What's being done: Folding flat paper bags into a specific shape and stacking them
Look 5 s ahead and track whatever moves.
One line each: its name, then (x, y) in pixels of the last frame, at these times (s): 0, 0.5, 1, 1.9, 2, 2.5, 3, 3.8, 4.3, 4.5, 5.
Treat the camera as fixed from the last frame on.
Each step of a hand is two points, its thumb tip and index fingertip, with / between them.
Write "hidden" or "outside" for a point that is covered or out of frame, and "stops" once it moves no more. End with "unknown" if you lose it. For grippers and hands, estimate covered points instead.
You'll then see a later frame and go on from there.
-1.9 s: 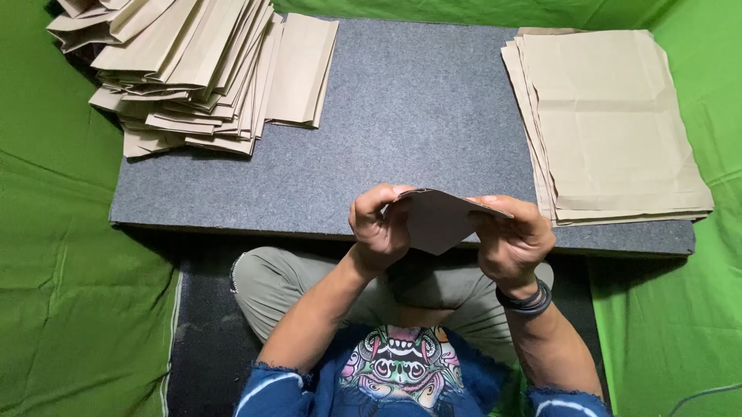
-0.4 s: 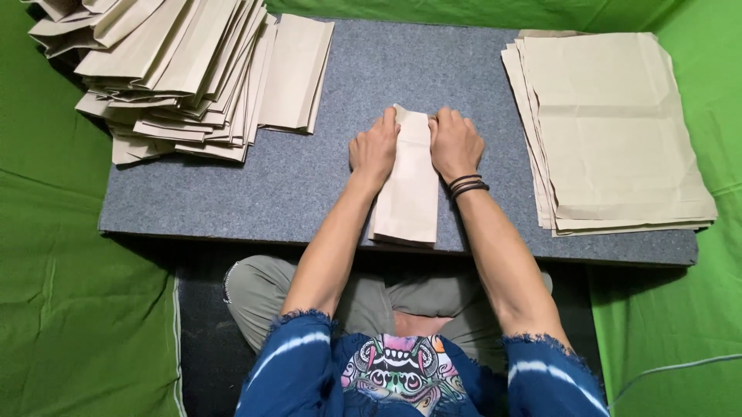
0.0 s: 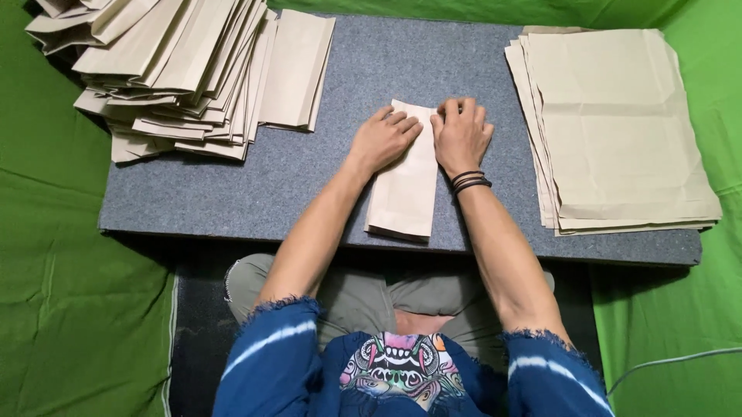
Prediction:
left hand: (409, 131)/(418, 124) (414, 141)/(409, 114) (409, 162)/(411, 128) (426, 145)/(414, 120) (427, 150)/(412, 123) (393, 170)/(403, 142) (377, 192)/(393, 179) (379, 193)/(393, 179) (371, 193)/(392, 181) (369, 205)/(395, 194) (389, 209)/(400, 206)
right hand: (432, 119)/(442, 113) (431, 121)/(430, 117) (431, 140)/(428, 123) (432, 138)/(428, 126) (432, 138)/(428, 126) (432, 138)/(427, 126) (429, 138)/(427, 127) (430, 215)/(418, 203) (426, 245)/(416, 224) stops

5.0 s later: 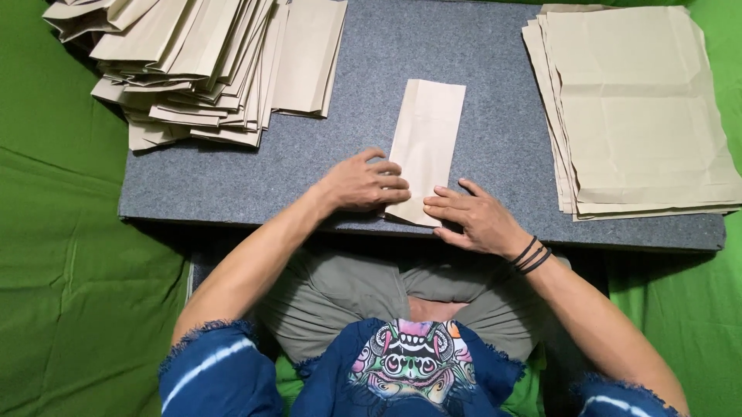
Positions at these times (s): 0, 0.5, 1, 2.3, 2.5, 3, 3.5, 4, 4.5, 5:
left hand: (399, 195)/(409, 192) (401, 194)/(397, 198) (392, 198)/(390, 199) (411, 163)/(413, 139) (406, 153)/(411, 130) (395, 160)/(400, 144) (398, 218)/(403, 191) (389, 225)/(401, 200) (383, 220)/(396, 213) (387, 234)/(398, 215)
right hand: (436, 230)/(428, 210) (436, 229)/(427, 211) (437, 229)/(427, 210) (430, 225)/(424, 203) (436, 193)/(430, 177) (440, 163)/(435, 143) (432, 184)/(435, 147) (424, 218)/(433, 161) stops

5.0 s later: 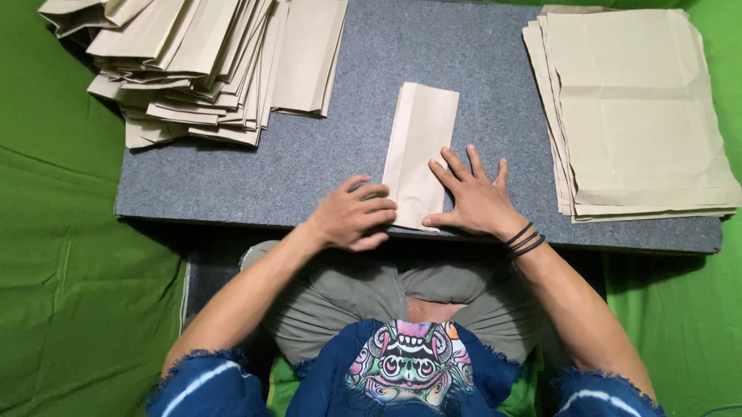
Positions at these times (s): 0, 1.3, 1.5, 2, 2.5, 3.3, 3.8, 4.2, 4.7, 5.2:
left hand: (386, 233)/(398, 215) (422, 190)/(428, 160) (427, 163)/(424, 130) (426, 127)/(418, 97) (415, 114)/(407, 88) (411, 87)/(389, 65) (408, 165)/(390, 113) (395, 219)/(386, 150) (435, 174)/(430, 145) (431, 250)/(444, 205)
right hand: (422, 221)/(433, 164) (422, 223)/(439, 162) (422, 225)/(439, 163) (423, 198)/(440, 157) (437, 131)/(444, 105) stops

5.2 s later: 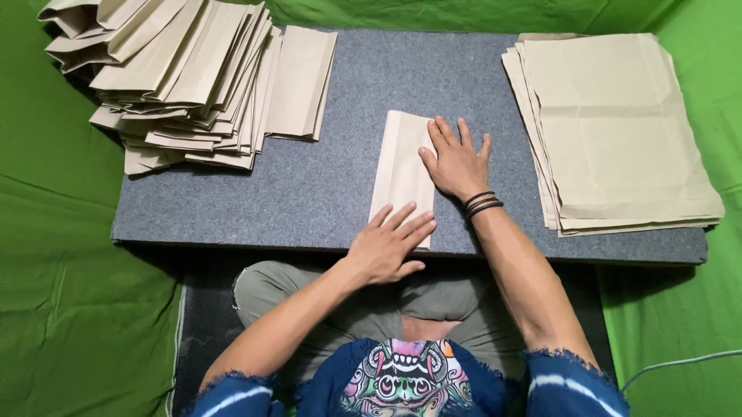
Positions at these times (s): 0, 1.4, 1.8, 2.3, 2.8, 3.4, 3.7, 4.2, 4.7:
left hand: (422, 266)/(434, 222) (430, 222)/(430, 187) (434, 278)/(421, 215) (421, 196)/(402, 160) (408, 139)/(398, 118) (402, 139)/(392, 107) (393, 189)/(381, 131) (380, 228)/(371, 163) (402, 126)/(372, 94)

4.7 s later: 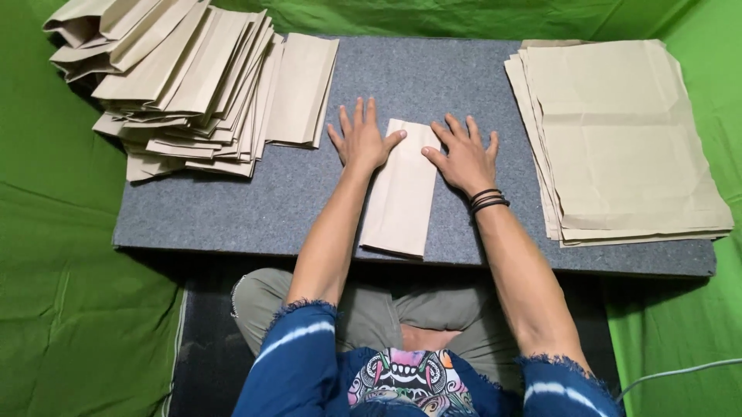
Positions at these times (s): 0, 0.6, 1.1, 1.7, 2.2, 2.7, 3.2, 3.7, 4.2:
folded brown paper bag: (401, 188) (402, 188) (400, 189) (404, 185) (452, 234) (431, 261) (428, 253) (416, 234) (411, 232)
left hand: (402, 134)/(371, 102) (404, 144)/(382, 107) (378, 231)/(366, 181) (394, 236)/(398, 230) (395, 245)/(396, 226) (392, 266)/(401, 257) (384, 244)/(387, 234) (401, 242)/(385, 210) (396, 225)/(385, 202)
right hand: (426, 149)/(434, 127) (427, 150)/(435, 127) (402, 202)/(404, 167) (430, 209)/(425, 179) (456, 231)/(451, 227) (453, 246)/(438, 237) (448, 242)/(424, 241) (428, 230)/(404, 225) (429, 227)/(402, 218)

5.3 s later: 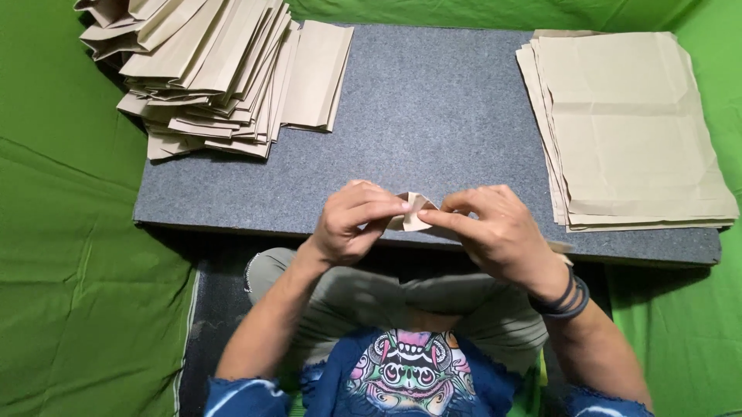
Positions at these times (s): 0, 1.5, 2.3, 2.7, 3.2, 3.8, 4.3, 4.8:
folded brown paper bag: (446, 225) (458, 238) (440, 208) (440, 217) (440, 211) (437, 217) (436, 222) (442, 234)
left hand: (394, 212)/(406, 211) (424, 226)/(427, 214) (435, 221)/(424, 195) (430, 227)/(422, 207) (416, 210)/(419, 214) (418, 214)/(416, 202) (418, 217)/(411, 200) (405, 222)/(411, 206)
right hand: (450, 212)/(426, 213) (463, 226)/(433, 228) (459, 208)/(433, 202) (453, 213)/(428, 209) (455, 209)/(435, 206) (456, 208)/(430, 204) (452, 214)/(426, 210) (455, 214)/(425, 218)

